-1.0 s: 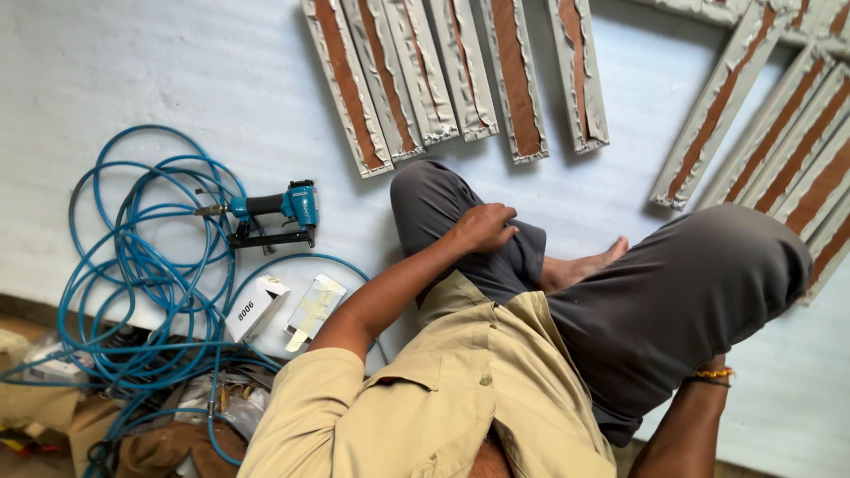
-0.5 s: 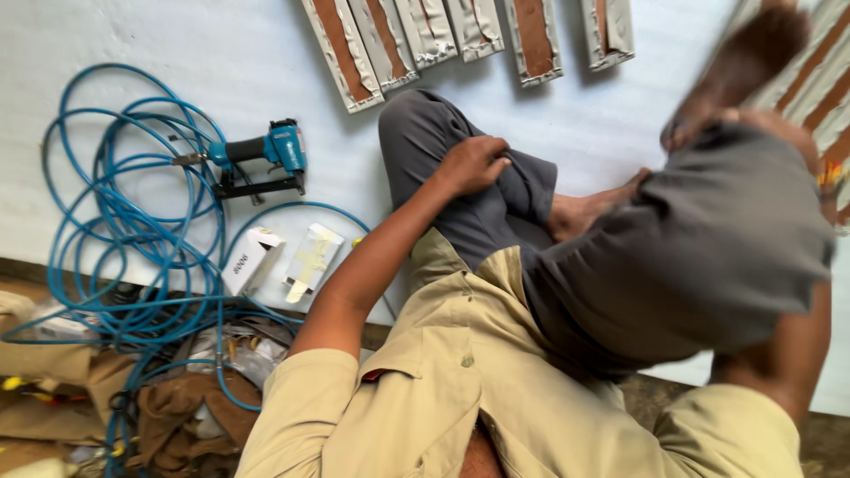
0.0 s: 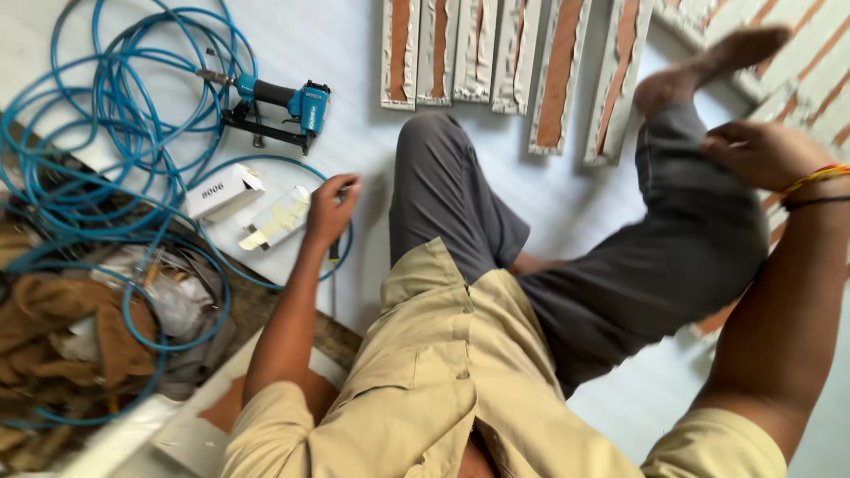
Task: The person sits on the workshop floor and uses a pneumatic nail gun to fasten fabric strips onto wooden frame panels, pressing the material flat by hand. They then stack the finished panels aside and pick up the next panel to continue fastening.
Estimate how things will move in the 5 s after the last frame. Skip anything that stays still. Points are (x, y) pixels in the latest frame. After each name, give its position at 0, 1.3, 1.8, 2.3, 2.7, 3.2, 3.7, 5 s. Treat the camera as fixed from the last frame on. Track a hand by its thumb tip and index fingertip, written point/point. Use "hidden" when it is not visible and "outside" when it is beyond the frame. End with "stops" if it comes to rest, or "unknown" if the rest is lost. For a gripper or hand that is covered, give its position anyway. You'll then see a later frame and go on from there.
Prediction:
blue pneumatic nail gun: (279, 106) (279, 106) (279, 106) (279, 106) (286, 117) (271, 118) (467, 158) (573, 209)
fabric-wrapped wooden panel: (398, 50) (400, 24) (398, 37) (418, 72) (415, 67) (415, 67) (415, 67) hidden
fabric-wrapped wooden panel: (437, 48) (437, 48) (428, 29) (424, 41) (432, 43) (442, 47) (442, 47) hidden
fabric-wrapped panel with thin wood stripe: (475, 46) (475, 46) outside (521, 31) stops
narrow fabric-wrapped panel: (515, 53) outside (552, 22) stops
left hand: (358, 187)/(356, 177) (412, 21)/outside (429, 59)/(368, 50) (397, 79)/(357, 77) (272, 122)/(279, 90) (242, 143)/(238, 118) (430, 207)/(421, 182) unknown
right hand: (709, 150)/(715, 141) (508, 77)/(520, 60) (446, 95)/(443, 57) (468, 110)/(465, 88) (474, 137)/(471, 126) (419, 165)/(419, 165) (462, 184)/(451, 187) (472, 209)/(489, 199)

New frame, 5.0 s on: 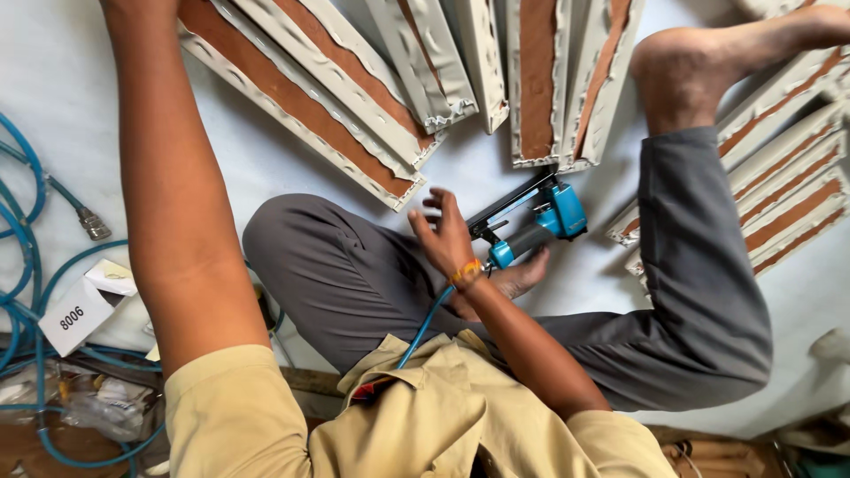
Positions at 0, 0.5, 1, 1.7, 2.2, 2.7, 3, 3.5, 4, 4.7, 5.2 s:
fabric-wrapped wooden panel: hidden (276, 120) (244, 89) (244, 118) (245, 131) (249, 142) (244, 141) (246, 144) (241, 145) stops
fabric-wrapped wooden panel: hidden (316, 77) (283, 60) (275, 78) (272, 88) (273, 97) (269, 95) (272, 101) (268, 102) (272, 107) (262, 89)
right hand: (414, 214)/(434, 192) (402, 192)/(405, 190) (408, 189)/(411, 179) (404, 198)/(406, 185) (406, 200)/(413, 188) (405, 201)/(414, 187) (404, 202)/(412, 186) (404, 201)/(409, 190) (403, 203)/(409, 194) (412, 202)/(414, 193) (426, 178)/(430, 181)

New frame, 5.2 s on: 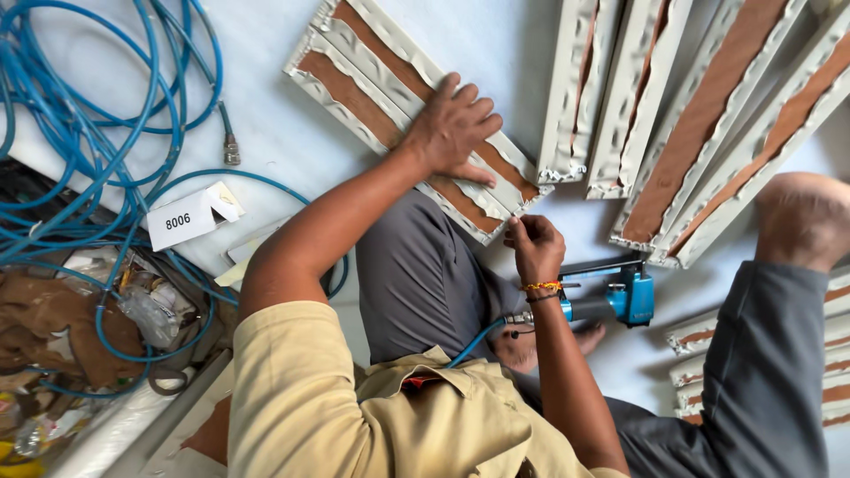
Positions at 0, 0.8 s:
right hand: (515, 219)/(515, 223) (635, 307)/(635, 315)

